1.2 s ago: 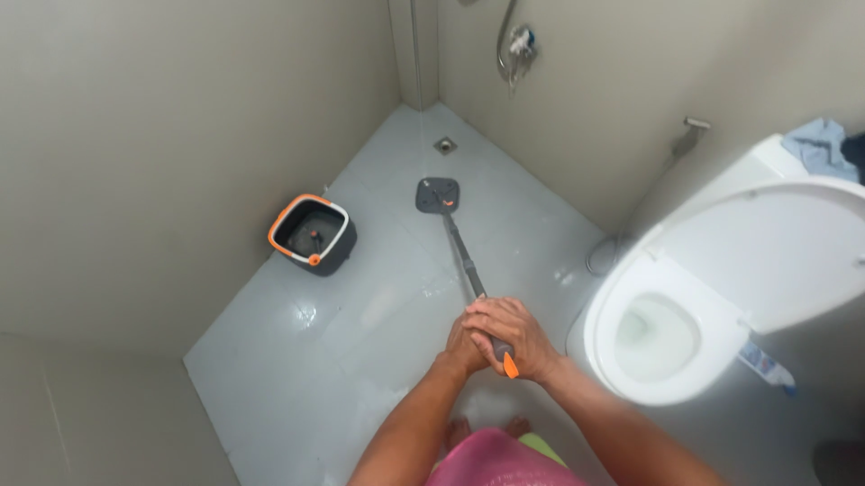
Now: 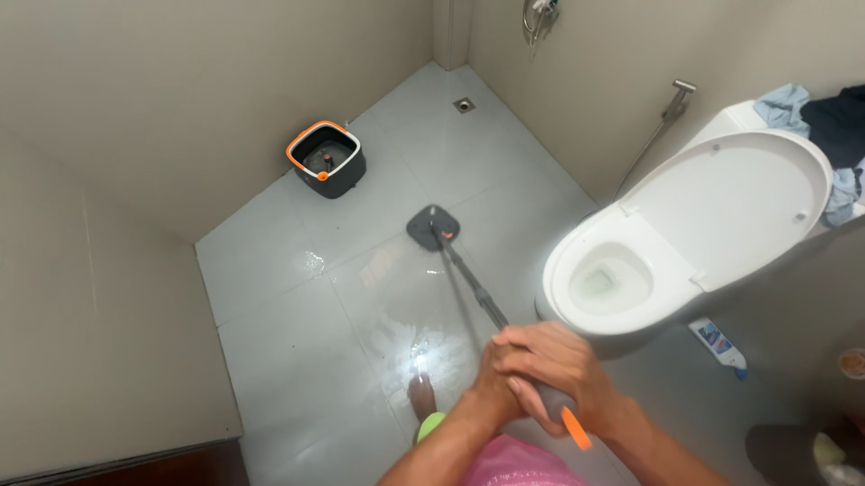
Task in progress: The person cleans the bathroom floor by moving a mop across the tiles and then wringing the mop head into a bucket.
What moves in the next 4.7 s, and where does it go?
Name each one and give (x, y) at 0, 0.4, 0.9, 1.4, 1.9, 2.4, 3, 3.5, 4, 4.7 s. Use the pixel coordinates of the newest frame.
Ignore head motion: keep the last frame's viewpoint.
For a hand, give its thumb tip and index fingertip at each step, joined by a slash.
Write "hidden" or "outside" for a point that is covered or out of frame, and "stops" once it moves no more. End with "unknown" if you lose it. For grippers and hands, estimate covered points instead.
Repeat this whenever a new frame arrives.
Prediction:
grey flat mop with orange-tipped handle: (480, 293) (467, 314) (453, 253) (457, 214) (479, 268) (453, 208) (448, 161) (458, 167) (481, 124) (493, 152)
left hand: (558, 377)/(553, 358) (529, 384)/(526, 364) (521, 327)/(524, 306) (499, 278)/(496, 260) (542, 334)/(536, 301) (502, 274)/(497, 248) (493, 234)/(490, 223) (498, 228)/(493, 210) (506, 193)/(503, 186) (521, 214)/(521, 195)
right hand: (518, 381)/(508, 366) (496, 390)/(488, 380) (484, 324)/(475, 306) (471, 275)/(465, 260) (504, 333)/(494, 315) (462, 260)/(456, 251) (444, 212)/(439, 198) (451, 206)/(445, 194) (465, 162)/(462, 153) (487, 187)/(482, 176)

